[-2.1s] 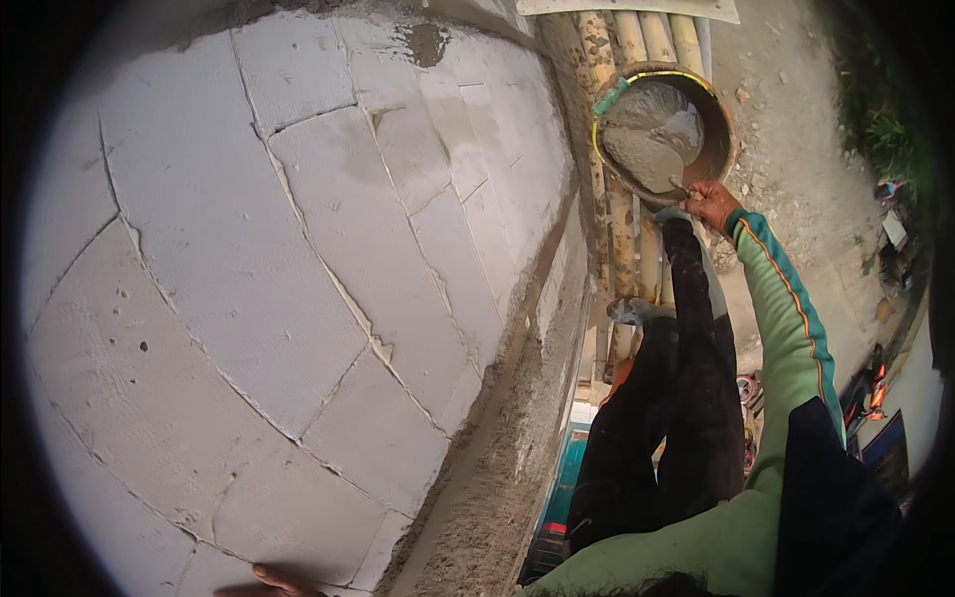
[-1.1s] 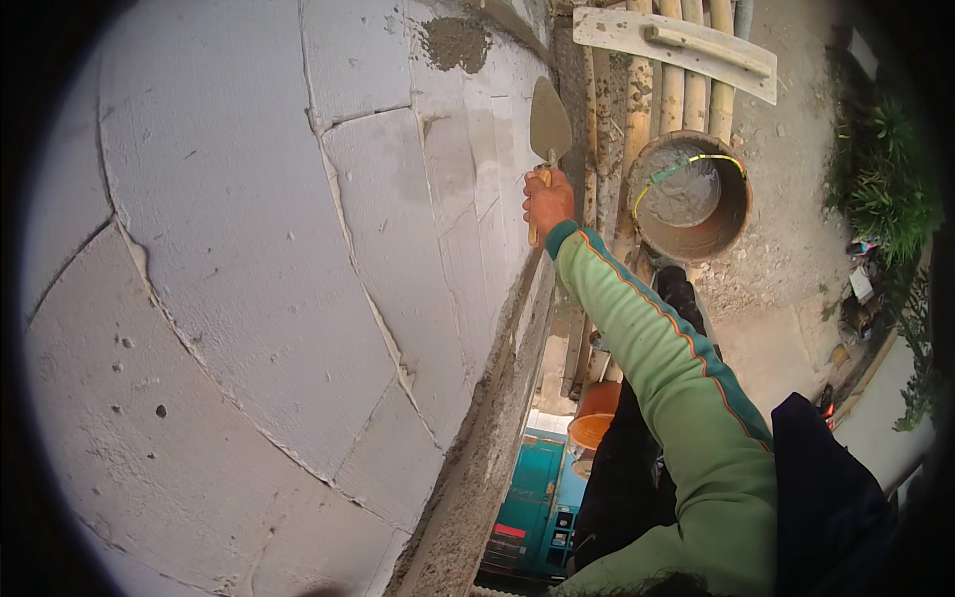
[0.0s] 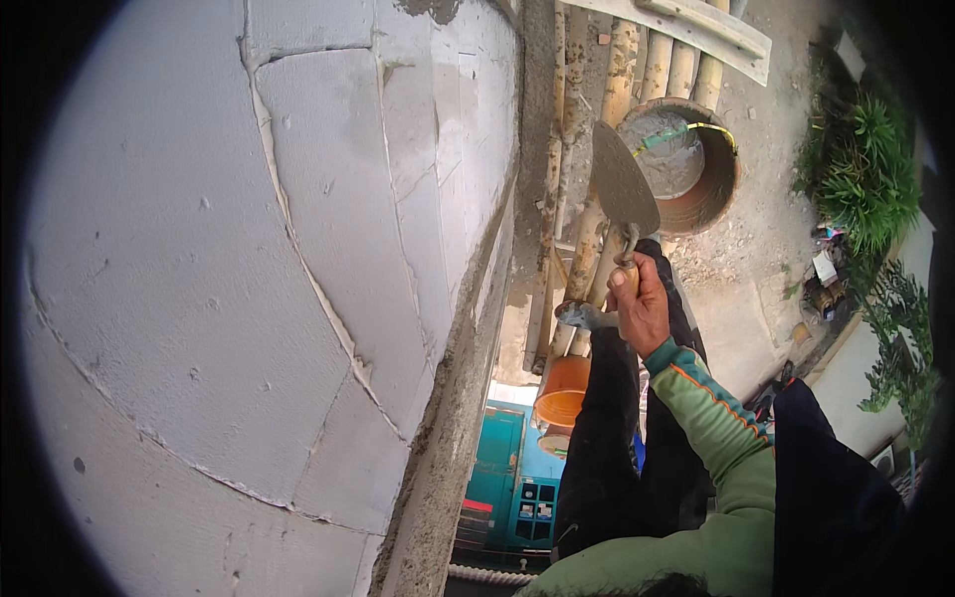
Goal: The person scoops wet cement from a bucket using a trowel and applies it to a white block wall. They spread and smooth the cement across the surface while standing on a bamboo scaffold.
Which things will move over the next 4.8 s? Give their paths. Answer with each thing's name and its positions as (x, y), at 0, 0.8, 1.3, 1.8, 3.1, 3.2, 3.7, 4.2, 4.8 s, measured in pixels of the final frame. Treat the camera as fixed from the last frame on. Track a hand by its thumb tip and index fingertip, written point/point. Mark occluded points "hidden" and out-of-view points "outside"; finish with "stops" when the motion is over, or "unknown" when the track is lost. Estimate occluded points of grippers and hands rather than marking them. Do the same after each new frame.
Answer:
pointed trowel with wooden handle: (628, 209) (661, 197) (723, 204) (535, 176) (665, 226) (594, 172) (653, 222) (657, 195) (631, 190)
right hand: (616, 274)/(617, 260) (674, 230)/(675, 219) (688, 253)/(693, 227) (495, 271)/(506, 232) (623, 273)/(636, 255) (553, 216)/(579, 202) (638, 268)/(651, 261) (661, 215)/(666, 207) (593, 249)/(605, 223)

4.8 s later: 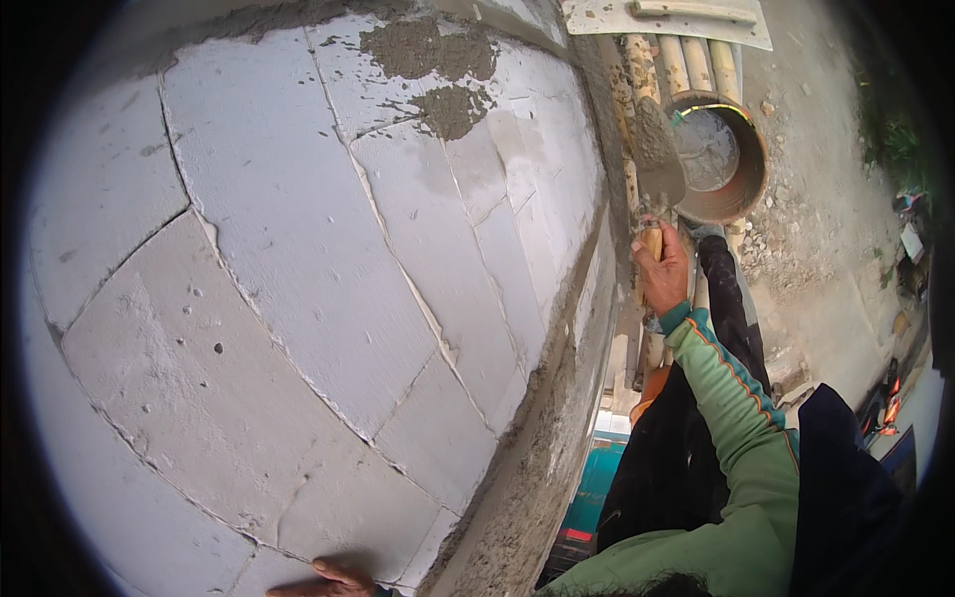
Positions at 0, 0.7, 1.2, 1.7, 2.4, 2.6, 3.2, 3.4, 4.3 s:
pointed trowel with wooden handle: (660, 184) (729, 211) (707, 179) (734, 200) (710, 214) (738, 162) (723, 201) (734, 170) (753, 165)
right hand: (637, 241)/(645, 217) (727, 253)/(733, 247) (714, 199)/(719, 196) (722, 260)/(721, 243) (704, 261)/(712, 253) (740, 184)/(744, 185) (732, 244)/(732, 241) (720, 227)/(720, 213) (753, 192)/(765, 194)

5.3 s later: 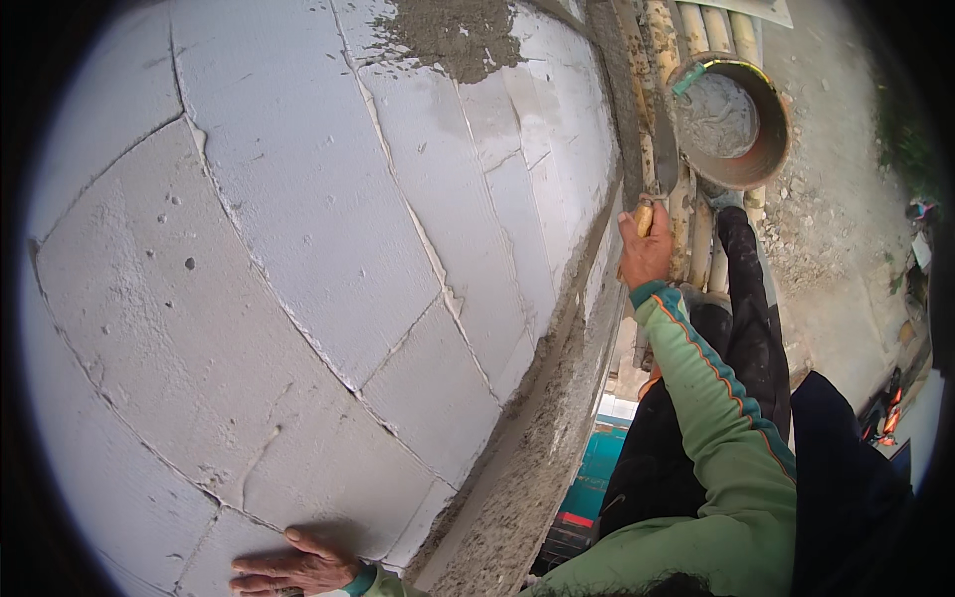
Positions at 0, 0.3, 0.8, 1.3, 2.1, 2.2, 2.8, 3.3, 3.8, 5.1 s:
pointed trowel with wooden handle: (664, 172) (511, 195) (748, 121) (761, 108) (690, 175) (706, 145) (576, 104) (638, 173) (629, 114) (616, 141)
brown cement bucket with yellow handle: (727, 121) (727, 121) (727, 121) (719, 118) (648, 198) (639, 212) (609, 225) (606, 211) (605, 216) (608, 203)
left hand: (290, 532)/(234, 563) (297, 535)/(240, 567) (680, 240)/(621, 199) (692, 133)/(684, 124) (652, 257)/(648, 248) (644, 271)/(637, 258) (628, 252)/(622, 243) (618, 231)/(609, 227) (626, 247)/(613, 239) (632, 239)/(621, 233)
right hand: (626, 216)/(639, 201) (497, 271)/(508, 240) (752, 131)/(758, 136) (765, 135)/(774, 130) (727, 217)/(717, 210) (741, 200)/(722, 185) (600, 144)/(592, 131) (665, 174)/(661, 162) (658, 148)/(646, 138) (649, 159)/(639, 157)

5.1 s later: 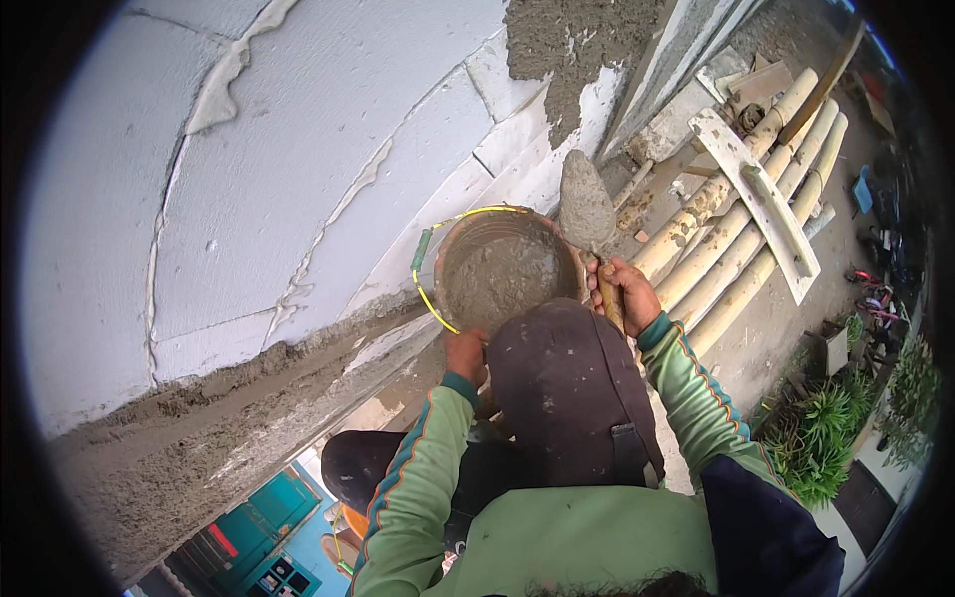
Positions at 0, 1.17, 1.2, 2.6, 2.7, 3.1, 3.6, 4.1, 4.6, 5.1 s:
pointed trowel with wooden handle: (591, 228) (559, 277) (557, 274) (614, 264) (691, 254) (676, 220) (532, 288) (652, 233) (640, 146) (553, 293)
brown cement bucket with yellow handle: (509, 275) (530, 259) (531, 259) (509, 279) (512, 280) (508, 285) (521, 258) (509, 278) (497, 286) (510, 269)
left hand: (483, 337)/(477, 320) (497, 319)/(486, 293) (497, 319)/(486, 294) (481, 335)/(469, 309) (485, 332)/(472, 305) (490, 329)/(474, 302) (500, 313)/(477, 280) (498, 318)/(478, 299) (487, 324)/(456, 299) (499, 316)/(460, 280)
right hand: (604, 277)/(593, 266) (586, 304)/(584, 300) (586, 304)/(583, 301) (618, 311)/(626, 293) (661, 290)/(677, 281) (663, 250)/(674, 248) (574, 308)/(571, 303) (650, 282)/(641, 265) (619, 197)/(612, 183) (571, 301)/(570, 292)

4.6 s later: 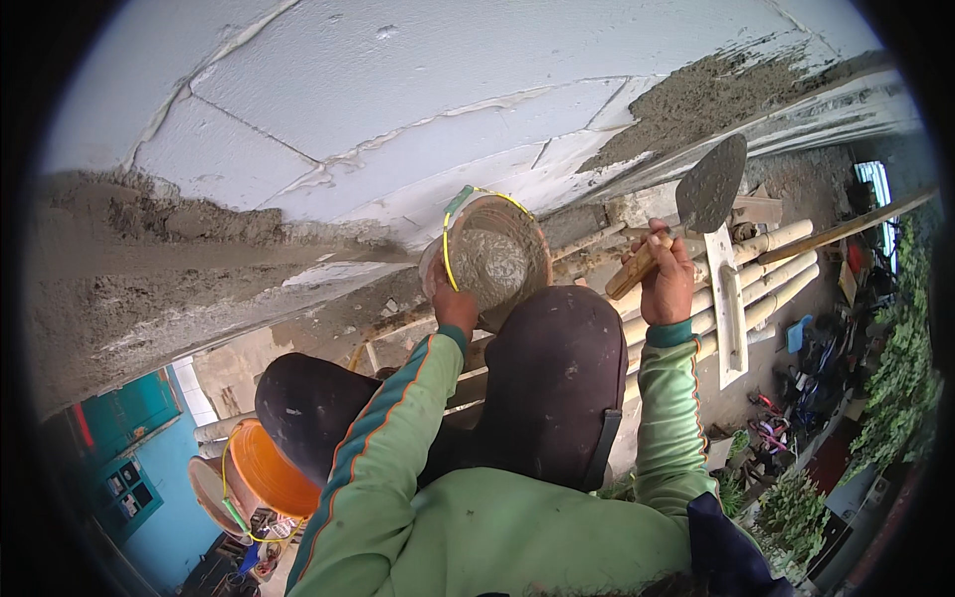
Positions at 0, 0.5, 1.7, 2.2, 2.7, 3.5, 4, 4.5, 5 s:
pointed trowel with wooden handle: (692, 209) (528, 292) (551, 266) (579, 258) (688, 172) (672, 330) (754, 499) (862, 327) (828, 201)
brown cement bucket with yellow handle: (489, 263) (517, 252) (493, 268) (506, 259) (488, 275) (482, 311) (414, 365) (364, 417) (528, 522)
left hand: (465, 294)/(443, 258) (488, 290)/(465, 241) (479, 303)/(454, 260) (486, 292)/(459, 251) (471, 300)/(446, 268) (413, 395)/(388, 346) (320, 520)/(285, 443) (366, 547)/(340, 521) (578, 586)/(546, 578)
right hand: (658, 237)/(654, 223) (543, 305)/(543, 297) (575, 302)/(580, 298) (606, 310)/(595, 306) (673, 189)/(671, 188) (671, 425)/(681, 403) (734, 536)/(735, 532) (859, 382)/(853, 385) (853, 239)/(849, 228)

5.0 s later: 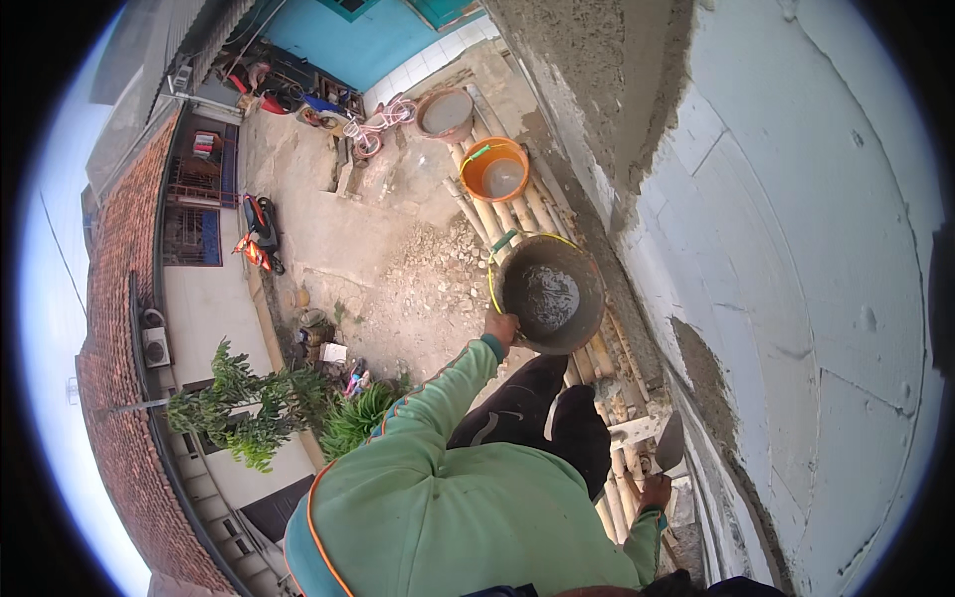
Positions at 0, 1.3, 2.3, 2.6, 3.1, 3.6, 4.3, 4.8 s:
pointed trowel with wooden handle: (667, 455) (570, 341) (610, 327) (584, 327) (654, 277) (608, 327) (664, 293) (619, 345)
brown cement bucket with yellow handle: (548, 294) (557, 328) (578, 308) (570, 311) (541, 310) (575, 305) (556, 311) (586, 312)
left hand: (515, 317)/(511, 307) (543, 365)/(535, 352) (563, 338)/(552, 306) (553, 341)/(551, 329) (536, 340)/(525, 325) (558, 336)/(550, 304) (543, 341)/(530, 320) (568, 343)/(565, 309)
right hand: (649, 477)/(654, 475) (583, 362)/(590, 355) (616, 339)/(622, 335) (593, 342)/(600, 340) (658, 288)/(657, 294) (614, 338)/(619, 336) (666, 305)/(666, 313) (614, 350)/(617, 346)

